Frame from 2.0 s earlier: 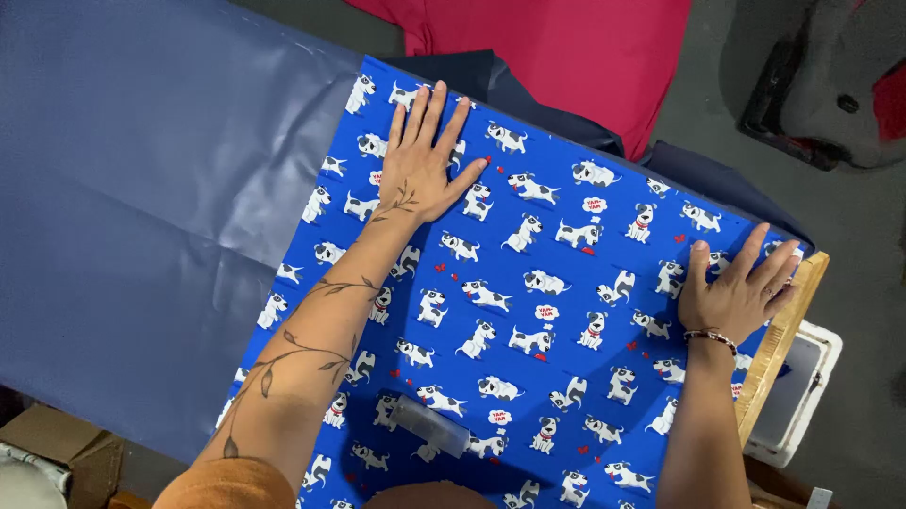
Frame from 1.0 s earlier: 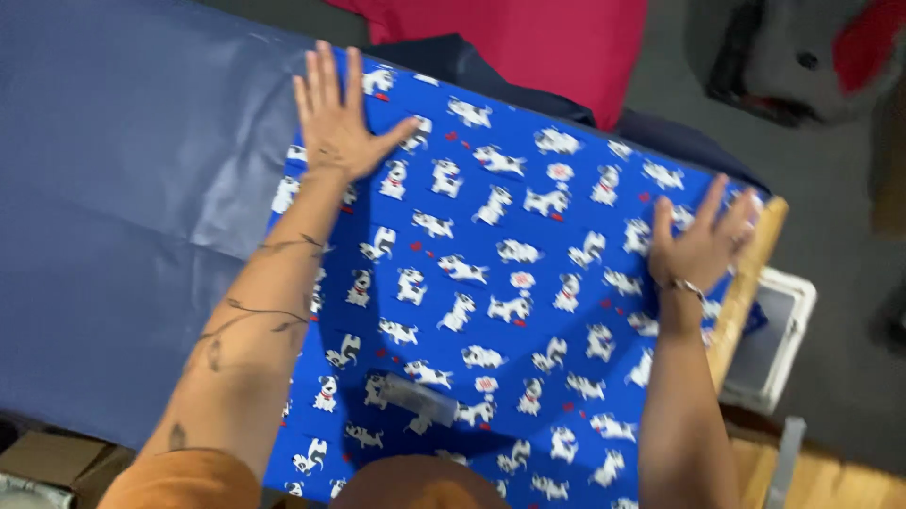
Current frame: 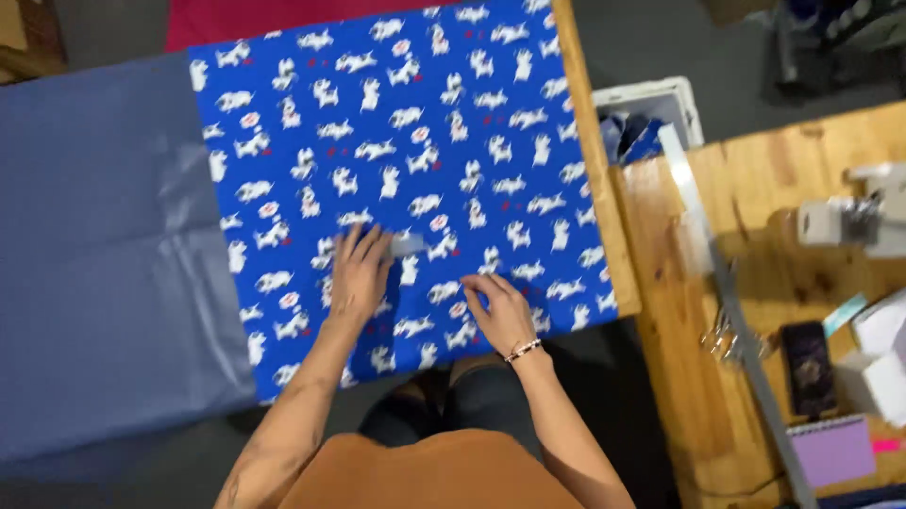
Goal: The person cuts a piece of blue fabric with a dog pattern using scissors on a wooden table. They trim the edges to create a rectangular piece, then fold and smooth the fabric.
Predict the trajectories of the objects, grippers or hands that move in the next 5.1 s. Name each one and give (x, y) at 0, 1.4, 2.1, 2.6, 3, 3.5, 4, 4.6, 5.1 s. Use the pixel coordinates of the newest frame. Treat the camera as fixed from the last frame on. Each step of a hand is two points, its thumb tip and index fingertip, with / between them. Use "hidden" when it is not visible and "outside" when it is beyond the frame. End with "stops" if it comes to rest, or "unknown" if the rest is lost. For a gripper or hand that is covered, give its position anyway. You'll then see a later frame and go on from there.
blue dog-print fabric: (403, 191) (403, 191) (403, 191) (403, 191) (392, 241) (276, 497) stops
navy vinyl sheet: (113, 254) (113, 254) (113, 254) (113, 254) (91, 339) (95, 406) (98, 448) (103, 460) (106, 459)
metal scissors: (723, 320) (719, 309) (686, 356) (510, 358) (406, 306) (372, 441) outside outside outside
translucent plastic strip: (398, 246) (790, 296) (790, 296) (790, 296) (790, 296) hidden hidden hidden hidden
left hand: (391, 261)/(390, 234) (436, 396)/(437, 386) (288, 411)/(295, 402) (243, 417)/(286, 398) (279, 422)/(291, 414) (293, 478)/(299, 474) (292, 488)/(290, 494) (299, 493)/(299, 487) (299, 491)/(299, 487)
right hand: (467, 295)/(462, 285) (713, 333)/(720, 340) (670, 392)/(691, 403) (485, 375)/(499, 367) (410, 345)/(435, 352) (353, 485)/(378, 490) outside outside outside

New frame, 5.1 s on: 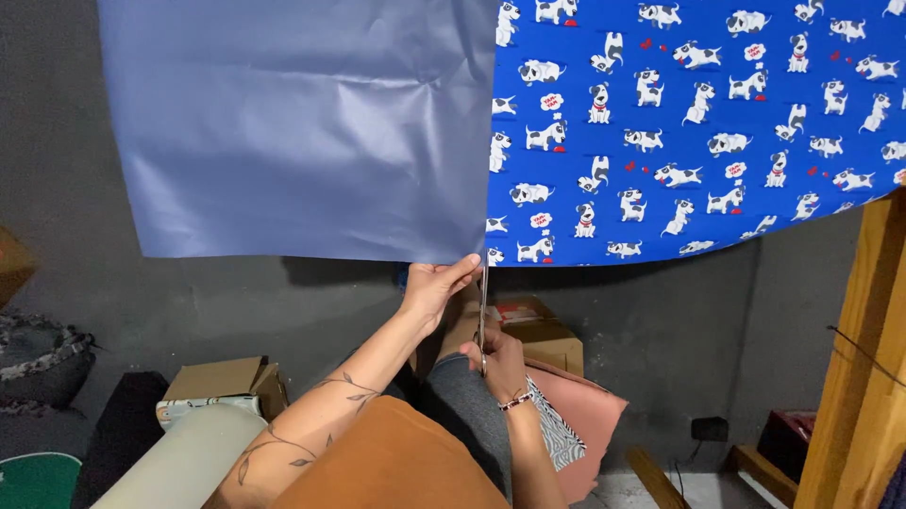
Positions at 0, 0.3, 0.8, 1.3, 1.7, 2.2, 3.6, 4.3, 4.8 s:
navy vinyl sheet: (304, 127) (304, 130) (301, 132) (303, 129) (298, 128) (299, 120) (304, 101) (309, 93) (302, 75)
metal scissors: (483, 314) (484, 313) (484, 308) (485, 304) (487, 289) (488, 278) (491, 239) (491, 215) (492, 198)
right hand: (455, 340)/(472, 358) (455, 338)/(473, 356) (456, 335)/(467, 350) (453, 332)/(471, 353) (463, 315)/(467, 327) (461, 305)/(474, 325) (465, 258)/(475, 282) (470, 237)/(479, 257) (471, 218)/(486, 243)

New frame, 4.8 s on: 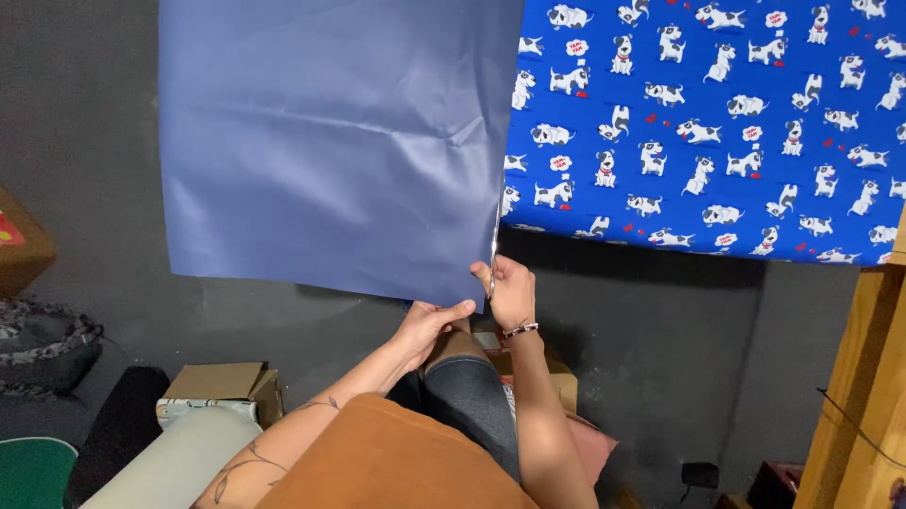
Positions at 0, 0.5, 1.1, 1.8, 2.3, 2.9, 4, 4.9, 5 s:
navy vinyl sheet: (334, 144) (338, 146) (340, 143) (342, 135) (344, 128) stops
metal scissors: (495, 243) (497, 222) (505, 201) (508, 191) (511, 162) (518, 131) (525, 77) (533, 43) (530, 42)
left hand: (475, 311)/(470, 304) (473, 314)/(468, 308) (469, 315)/(465, 309) (472, 317)/(469, 311) (469, 318)/(465, 312) (467, 321)/(464, 317) (472, 317)/(467, 332) (468, 323)/(451, 337) (467, 324)/(461, 332)
right hand: (474, 260)/(486, 285) (474, 237)/(491, 266) (481, 213)/(501, 248) (490, 198)/(493, 244) (484, 173)/(495, 217) (493, 132)/(502, 183) (507, 82)/(511, 145) (521, 42)/(515, 120) (514, 40)/(515, 114)

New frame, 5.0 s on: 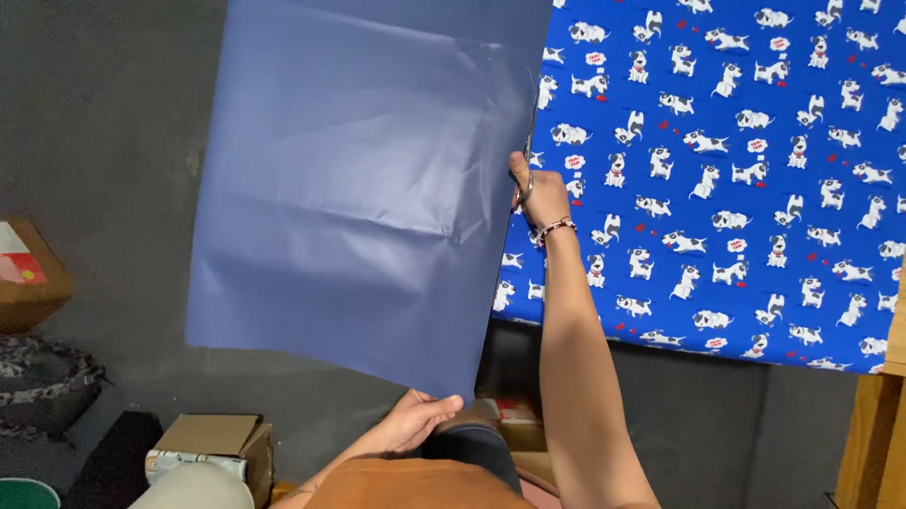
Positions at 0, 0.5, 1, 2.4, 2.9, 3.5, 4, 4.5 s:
metal scissors: (528, 153) (522, 167) (522, 166) (539, 95) (544, 76) (548, 55) (552, 51) (551, 37)
left hand: (459, 401)/(453, 409) (437, 161)/(430, 176) (449, 107)/(439, 67) stops
right hand: (514, 152)/(513, 209) (500, 162)/(505, 207) (505, 153)/(508, 199) (516, 92)/(522, 145) (523, 81)/(530, 127) (530, 57)/(536, 111) (535, 56)/(541, 103) (529, 37)/(536, 93)

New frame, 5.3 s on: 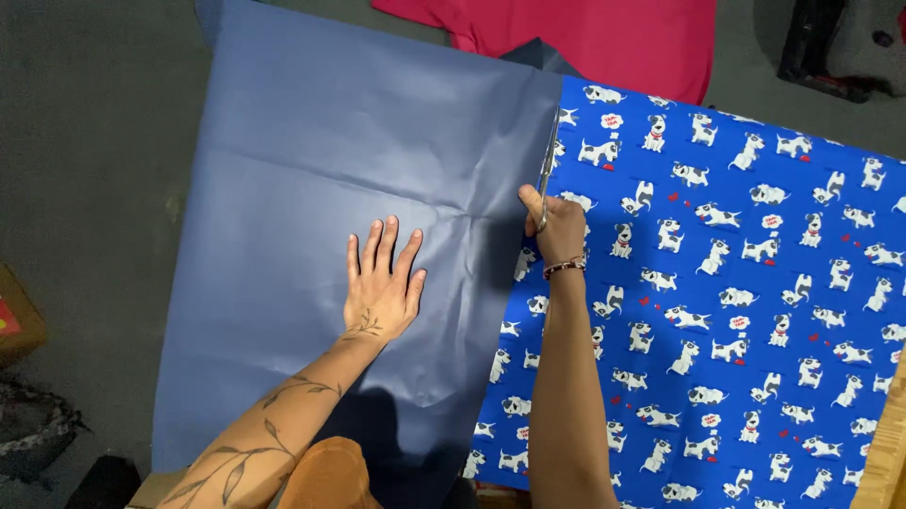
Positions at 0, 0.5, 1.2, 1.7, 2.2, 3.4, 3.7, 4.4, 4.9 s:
blue dog-print fabric: (711, 300) (711, 300) (711, 300) (711, 320) (733, 270) (745, 229) stops
navy vinyl sheet: (358, 252) (358, 252) (358, 252) (348, 264) (352, 178) (330, 143) stops
metal scissors: (546, 177) (553, 152) (623, 244) (705, 311) (702, 316) (552, 195) (577, 200) (545, 202) (549, 164)
left hand: (423, 271)/(419, 233) (422, 271)/(419, 234) (422, 267)/(419, 230) (432, 272)/(411, 222) (430, 273)/(411, 222) (464, 127)/(447, 123) (539, 156)/(547, 134) (399, 76)/(399, 75) (447, 94)/(438, 31)
right hand: (522, 182)/(525, 228) (536, 153)/(525, 205) (594, 240)/(581, 262) (662, 313)/(738, 316) (658, 325)/(730, 326) (528, 202)/(528, 247) (557, 209)/(533, 245) (523, 216)/(527, 260) (524, 170)/(525, 213)

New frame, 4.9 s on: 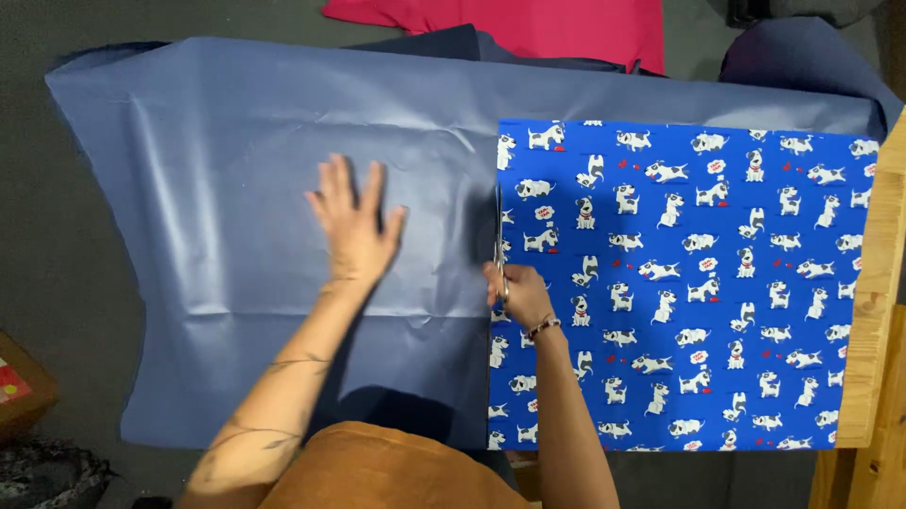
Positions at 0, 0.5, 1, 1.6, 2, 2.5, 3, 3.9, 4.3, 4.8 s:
navy vinyl sheet: (304, 247) (304, 247) (304, 247) (304, 247) (304, 247) (304, 247) (304, 247) (304, 247) (291, 227) (387, 245)
metal scissors: (501, 254) (500, 234) (498, 227) (499, 217) (500, 206) (502, 200) (502, 196) (504, 209) (619, 310) (810, 333)
left hand: (398, 211)/(378, 164) (458, 164)/(455, 127) (513, 127)/(544, 91) (505, 128)/(541, 86) (504, 128)/(542, 84) (507, 126)/(545, 83) (505, 125)/(543, 83) (504, 127)/(543, 81) (592, 233)/(606, 197) (740, 311)/(741, 282)
right hand: (480, 266)/(488, 299) (476, 248)/(489, 282) (478, 241)/(492, 281) (481, 229)/(493, 269) (481, 213)/(493, 257) (480, 207)/(494, 246) (483, 203)/(496, 249) (481, 218)/(495, 257) (585, 317)/(586, 348) (781, 346)/(781, 375)

